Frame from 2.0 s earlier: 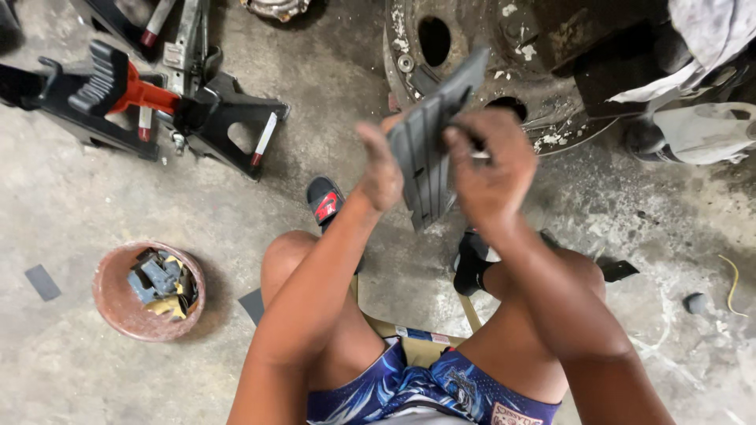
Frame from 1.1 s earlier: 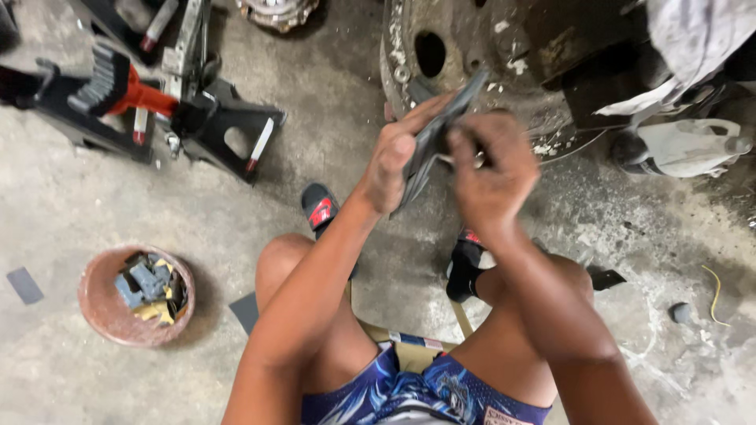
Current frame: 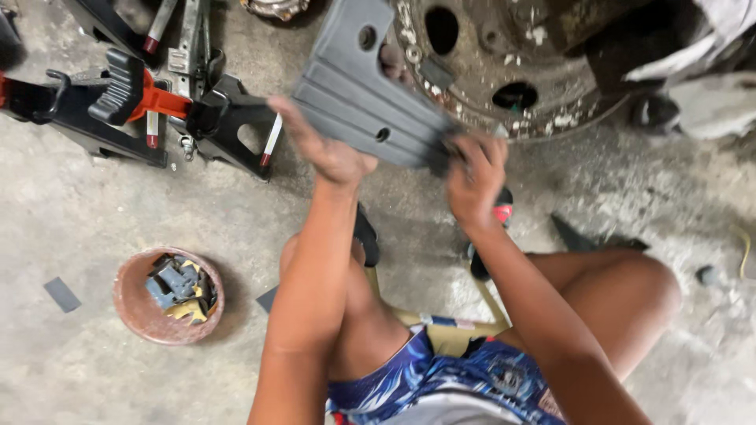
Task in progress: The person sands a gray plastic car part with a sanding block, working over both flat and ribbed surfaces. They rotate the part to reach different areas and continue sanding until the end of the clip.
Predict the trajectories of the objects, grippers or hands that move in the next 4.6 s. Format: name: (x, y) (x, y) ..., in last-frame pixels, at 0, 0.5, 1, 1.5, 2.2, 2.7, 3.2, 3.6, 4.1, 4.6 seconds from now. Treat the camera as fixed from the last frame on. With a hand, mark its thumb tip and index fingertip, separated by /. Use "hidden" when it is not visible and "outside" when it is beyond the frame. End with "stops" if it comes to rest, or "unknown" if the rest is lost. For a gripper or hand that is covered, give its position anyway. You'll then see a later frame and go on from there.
gray ribbed plastic car part: (369, 104) (354, 119) (365, 121) (326, 77) (355, 80) (332, 74) (379, 86) (364, 95) (422, 86) (450, 106)
folded sandpaper sanding block: (449, 151) (451, 140) (529, 145) (529, 162) (482, 157) (510, 191) (464, 173) (493, 208) (459, 186) (483, 115)
left hand: (272, 107)/(347, 76) (205, 129)/(283, 40) (173, 128)/(252, 35) (272, 132)/(371, 34) (313, 125)/(413, 53) (272, 110)/(380, 22) (318, 115)/(426, 51) (294, 109)/(405, 57) (367, 97)/(467, 84) (397, 102)/(481, 83)
right hand: (451, 152)/(447, 136) (462, 143)/(454, 124) (535, 143)/(529, 133) (519, 159)/(521, 150) (491, 167)/(491, 153) (510, 201)/(509, 191) (472, 179)/(472, 166) (489, 203)/(487, 190) (454, 176)/(452, 166) (457, 107)/(465, 99)

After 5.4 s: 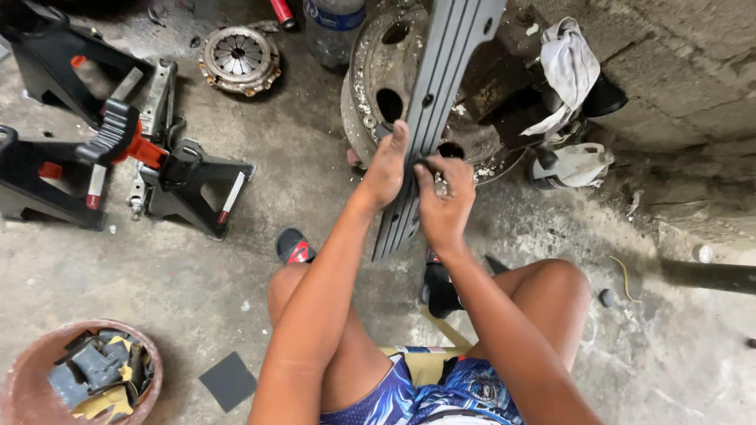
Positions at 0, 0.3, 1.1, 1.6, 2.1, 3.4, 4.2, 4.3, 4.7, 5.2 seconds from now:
gray ribbed plastic car part: (435, 118) (438, 139) (439, 134) (439, 132) (436, 137) (452, 145) (420, 125) (395, 117) (368, 111) (336, 122)
folded sandpaper sanding block: (430, 171) (514, 45) (535, 11) (516, 52) (518, 50) (516, 56) (422, 163) (407, 192) (407, 215) (404, 233)
left hand: (392, 124)/(439, 132) (415, 144)/(448, 172) (408, 136)/(452, 153) (408, 135)/(443, 162) (413, 139)/(441, 163) (424, 145)/(453, 142) (375, 121)/(427, 120) (366, 116)/(423, 121) (338, 116)/(400, 101) (288, 102)/(336, 72)
right hand: (419, 164)/(429, 158) (484, 37)/(501, 40) outside (529, 43)/(543, 10) (498, 56)/(512, 39) (489, 79)/(489, 76) (413, 160)/(418, 151) (403, 170)/(406, 158) (396, 204)/(397, 195) (393, 224)/(392, 217)

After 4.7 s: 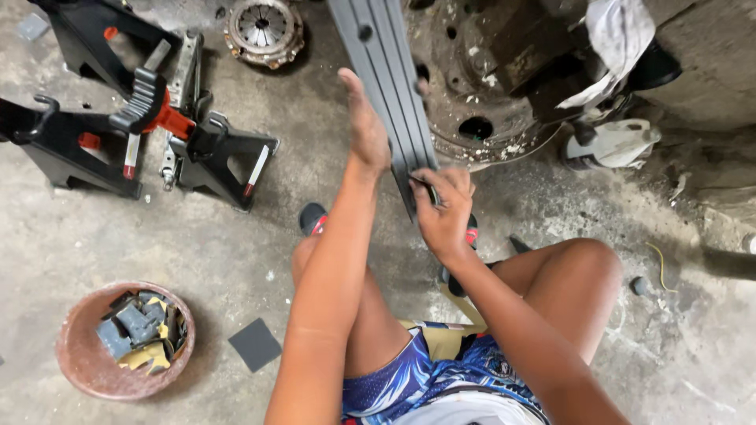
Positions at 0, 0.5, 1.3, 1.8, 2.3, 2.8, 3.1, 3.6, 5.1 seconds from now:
gray ribbed plastic car part: (390, 77) (357, 89) (371, 109) (372, 110) (413, 82) (453, 60) (473, 56) (499, 107) (491, 110)
folded sandpaper sanding block: (428, 189) (424, 207) (442, 208) (460, 228) (506, 172) (533, 104) (544, 87) (498, 158) (499, 143)
left hand: (358, 81)/(425, 66) (307, 67)/(357, 34) (298, 71)/(364, 63) (283, 67)/(352, 41) (350, 72)/(441, 55) (399, 50)/(476, 53) (429, 43)/(497, 51) (481, 76)/(491, 76) (454, 100)/(481, 107)
right hand: (417, 177)/(418, 167) (413, 198)/(412, 190) (428, 204)/(428, 196) (461, 226)/(460, 217) (523, 163)/(507, 140) (527, 96)/(537, 96) (546, 91)/(565, 91) (494, 174)/(488, 166) (467, 195)/(465, 150)

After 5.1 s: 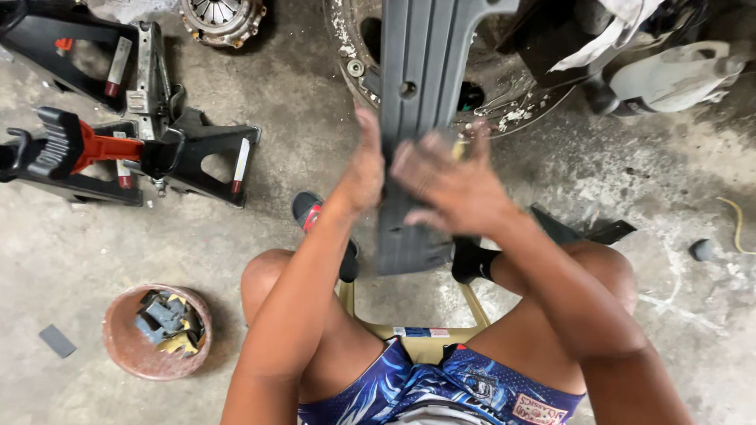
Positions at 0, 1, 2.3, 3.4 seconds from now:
gray ribbed plastic car part: (423, 112) (320, 85) (309, 87) (379, 366)
folded sandpaper sanding block: (446, 148) (380, 144) (386, 138) (450, 196)
left hand: (360, 113)/(418, 104) (282, 129)/(333, 55) (354, 124)/(332, 65) outside/(291, 409)
right hand: (411, 217)/(402, 163) (361, 236)/(378, 163) (378, 197)/(391, 142) (440, 223)/(458, 181)

